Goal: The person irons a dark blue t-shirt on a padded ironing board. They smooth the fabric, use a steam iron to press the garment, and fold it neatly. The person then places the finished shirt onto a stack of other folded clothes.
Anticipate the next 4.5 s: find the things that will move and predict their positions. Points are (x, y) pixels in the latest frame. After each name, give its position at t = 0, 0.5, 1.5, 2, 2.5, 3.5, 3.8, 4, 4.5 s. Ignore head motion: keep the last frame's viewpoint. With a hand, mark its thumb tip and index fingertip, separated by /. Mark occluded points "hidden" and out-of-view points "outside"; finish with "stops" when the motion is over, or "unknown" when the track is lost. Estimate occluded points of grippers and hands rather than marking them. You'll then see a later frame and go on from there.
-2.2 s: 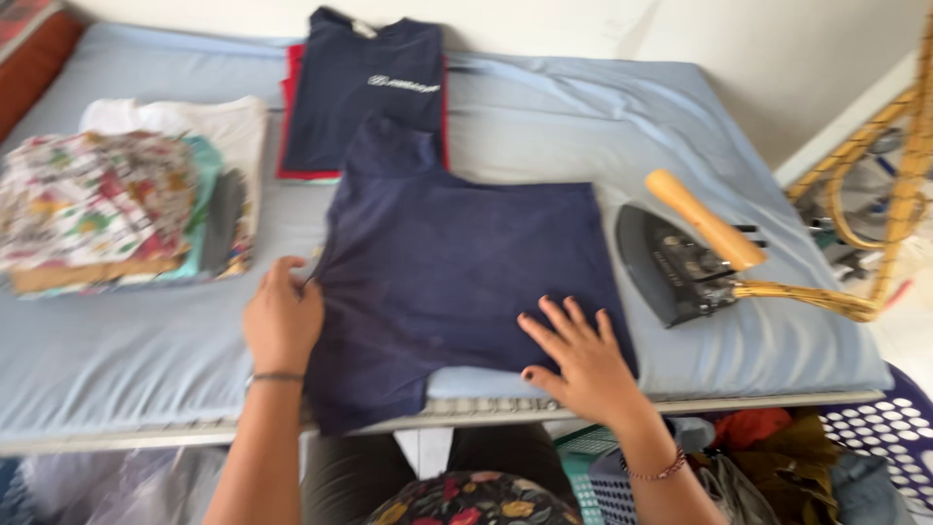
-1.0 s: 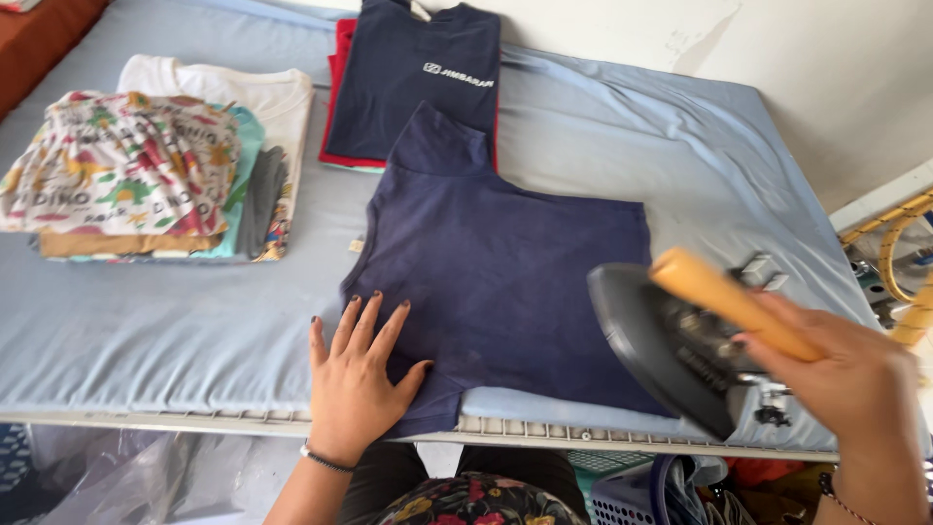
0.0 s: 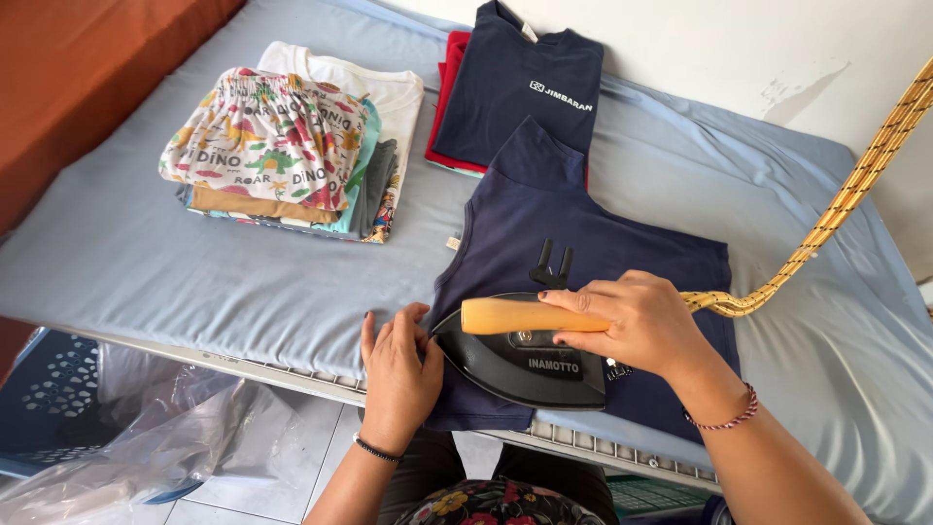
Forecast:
dark blue t-shirt with cartoon print: (576, 262) (576, 262) (576, 262) (576, 262) (576, 262) (591, 291) (602, 295) (600, 296) (588, 289)
steam iron with wooden handle: (528, 347) (526, 326) (567, 358) (711, 358) (646, 347) (685, 300) (755, 328) (732, 323) (673, 299)
left hand: (428, 343)/(425, 308) (423, 343)/(429, 313) (425, 348)/(446, 320) (432, 339)/(432, 293) (473, 214)/(454, 208) (458, 217)/(447, 221) stops
right hand: (557, 338)/(545, 295) (557, 321)/(547, 272) (598, 357)/(595, 308) (744, 364)/(765, 322) (670, 342)/(678, 298) (707, 291)/(716, 248) (787, 319)/(800, 276) (762, 314)/(772, 272) (699, 290)/(699, 248)

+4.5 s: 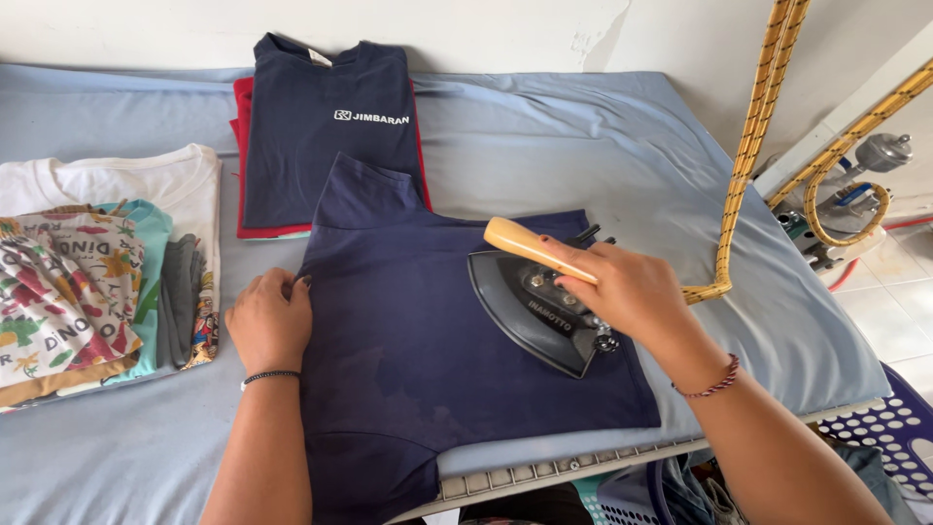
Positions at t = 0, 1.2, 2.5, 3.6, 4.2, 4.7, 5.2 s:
dark blue t-shirt with cartoon print: (445, 328) (445, 393) (460, 335) (453, 329) (437, 325) stops
steam iron with wooden handle: (542, 296) (717, 334) (717, 334) (717, 334) (708, 336) (712, 342) (607, 395)
left hand: (302, 282)/(294, 289) outside/(306, 483) (314, 360)/(297, 325) (308, 374)/(287, 345) (339, 338)/(338, 309) (345, 369)/(337, 331) (326, 451)/(306, 414)
right hand: (561, 281)/(546, 239) (644, 427)/(628, 416) (599, 334)/(614, 296) (547, 412)/(543, 355) (750, 322)/(776, 285) (744, 331)/(751, 307) (664, 379)/(655, 324)

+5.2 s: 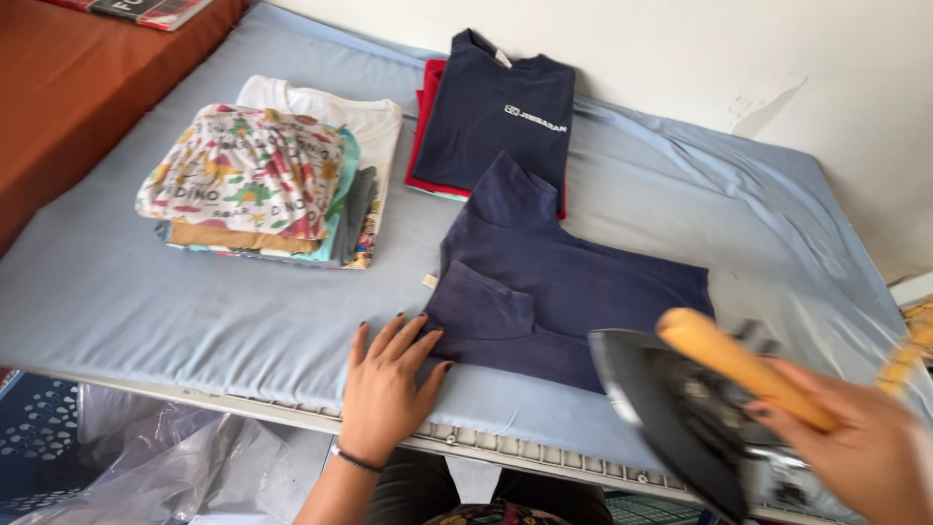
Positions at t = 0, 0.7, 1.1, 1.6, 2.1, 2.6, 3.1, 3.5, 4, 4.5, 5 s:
dark blue t-shirt with cartoon print: (561, 299) (561, 299) (561, 299) (561, 299) (561, 299) (561, 299) (561, 299) (561, 299) (561, 299) (561, 299) (588, 301)
steam iron with wooden handle: (700, 408) (511, 330) (506, 338) (485, 311) (484, 363) (477, 360) (539, 357) (520, 274) (625, 305) (768, 358) (830, 375)
left hand: (444, 364)/(436, 330) (443, 365)/(433, 336) (439, 362)/(430, 333) (424, 356)/(417, 317) (412, 352)/(393, 288) (405, 354)/(415, 302) (407, 353)/(424, 322) (406, 355)/(422, 324) (406, 356)/(422, 327) (407, 352)/(422, 321) (412, 338)/(424, 322)
right hand: (766, 407)/(770, 356) (537, 312)/(522, 264) (530, 325)/(506, 271) (498, 291)/(486, 243) (507, 356)/(495, 301) (488, 340)/(474, 282) (559, 342)/(550, 291) (531, 252)/(521, 204) (642, 292)/(630, 248) (794, 356)/(805, 308) (700, 403)/(691, 391)

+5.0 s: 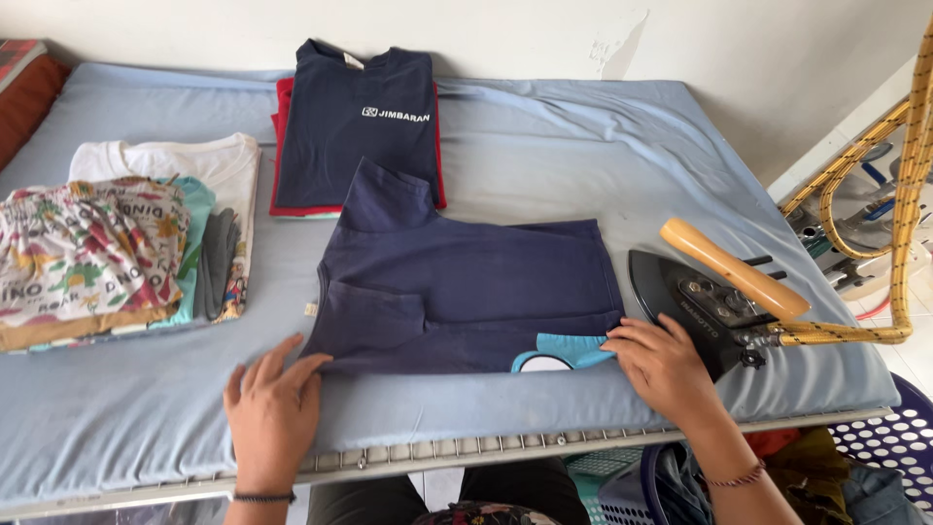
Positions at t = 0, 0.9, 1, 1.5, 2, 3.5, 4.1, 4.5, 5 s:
dark blue t-shirt with cartoon print: (466, 292) (481, 319) (477, 322) (470, 307) (458, 333) (467, 294) (435, 303) stops
steam iron with wooden handle: (703, 299) (703, 299) (703, 299) (703, 299) (703, 299) (703, 299) (709, 307) (694, 295) (482, 292)
left hand: (315, 376)/(323, 356) (363, 228)/(340, 219) (355, 223)/(341, 219) (351, 209)/(349, 207) (309, 254)/(320, 252) (417, 311)/(395, 257) (419, 318)/(384, 261) stops
right hand: (616, 353)/(605, 343) (559, 264)/(560, 248) (567, 263)/(571, 255) (576, 258)/(582, 246) (605, 291)/(608, 278) (529, 257)/(546, 219) (729, 287)/(745, 258) (736, 273)/(745, 240) (504, 271)/(500, 236)

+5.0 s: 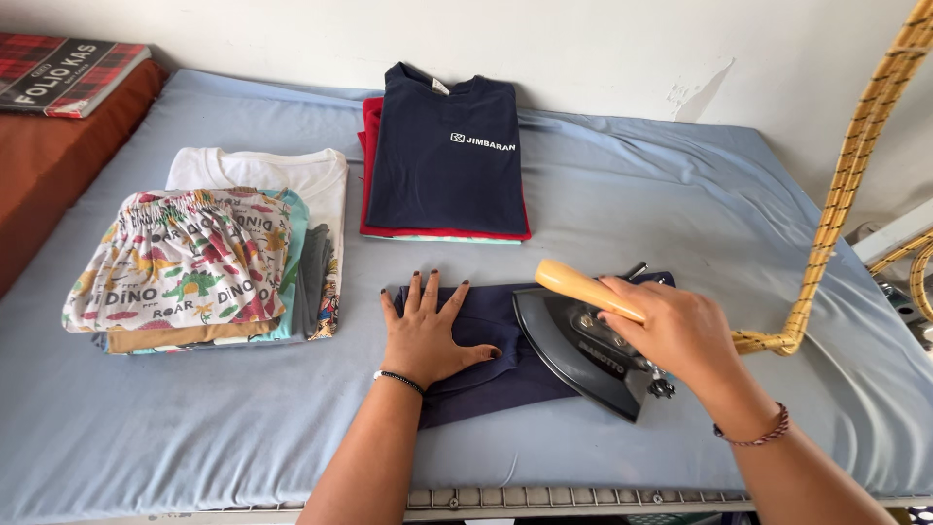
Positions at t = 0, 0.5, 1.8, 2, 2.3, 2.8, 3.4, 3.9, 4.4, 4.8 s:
dark blue t-shirt with cartoon print: (503, 350) (503, 350) (503, 350) (539, 338) (523, 344) (524, 366) (527, 375) (498, 372) (517, 344) (535, 343)
steam iron with wooden handle: (590, 338) (588, 336) (701, 329) (710, 321) (620, 301) (496, 303) (481, 308) (510, 310) (590, 314) (625, 313)
left hand: (497, 356)/(463, 283) (499, 355)/(460, 283) (483, 334)/(457, 270) (419, 287)/(406, 277) (408, 291)/(405, 288) (408, 290)/(403, 289) (398, 288)/(403, 287) (415, 290)/(415, 287) stops
right hand: (603, 315)/(603, 279) (603, 317)/(596, 277) (737, 318)/(739, 275) (743, 307)/(746, 269) (662, 276)/(661, 237) (517, 277)/(500, 246) (504, 284)/(485, 252) (529, 289)/(518, 251) (610, 299)/(604, 257) (637, 290)/(632, 248)

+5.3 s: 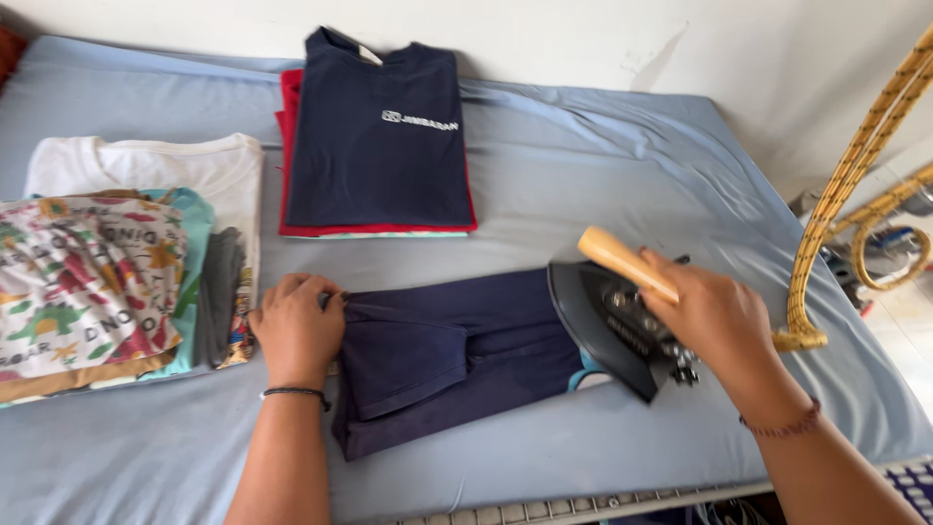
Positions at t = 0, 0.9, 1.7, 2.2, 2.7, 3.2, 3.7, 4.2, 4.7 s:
dark blue t-shirt with cartoon print: (488, 350) (493, 354) (558, 339) (467, 356) (473, 353) (471, 356) (476, 357) (477, 368) (478, 354)
steam iron with wooden handle: (620, 314) (735, 301) (735, 301) (735, 301) (735, 301) (735, 301) (735, 301) (722, 294) (693, 297)
left hand: (340, 298)/(336, 295) (339, 301)/(336, 299) (540, 416)/(527, 342) (370, 279)/(410, 281) (416, 328)/(393, 275) (404, 333)/(380, 274) (412, 377)/(383, 312) (388, 425)/(385, 361) (453, 368)/(436, 313)
right hand: (645, 299)/(645, 253) (640, 315)/(665, 305) (706, 290)/(704, 276) (483, 291)/(482, 262) (509, 298)/(510, 267) (477, 314)/(484, 261) (481, 449)/(460, 364) (770, 320)/(774, 287) (716, 289)/(717, 238)

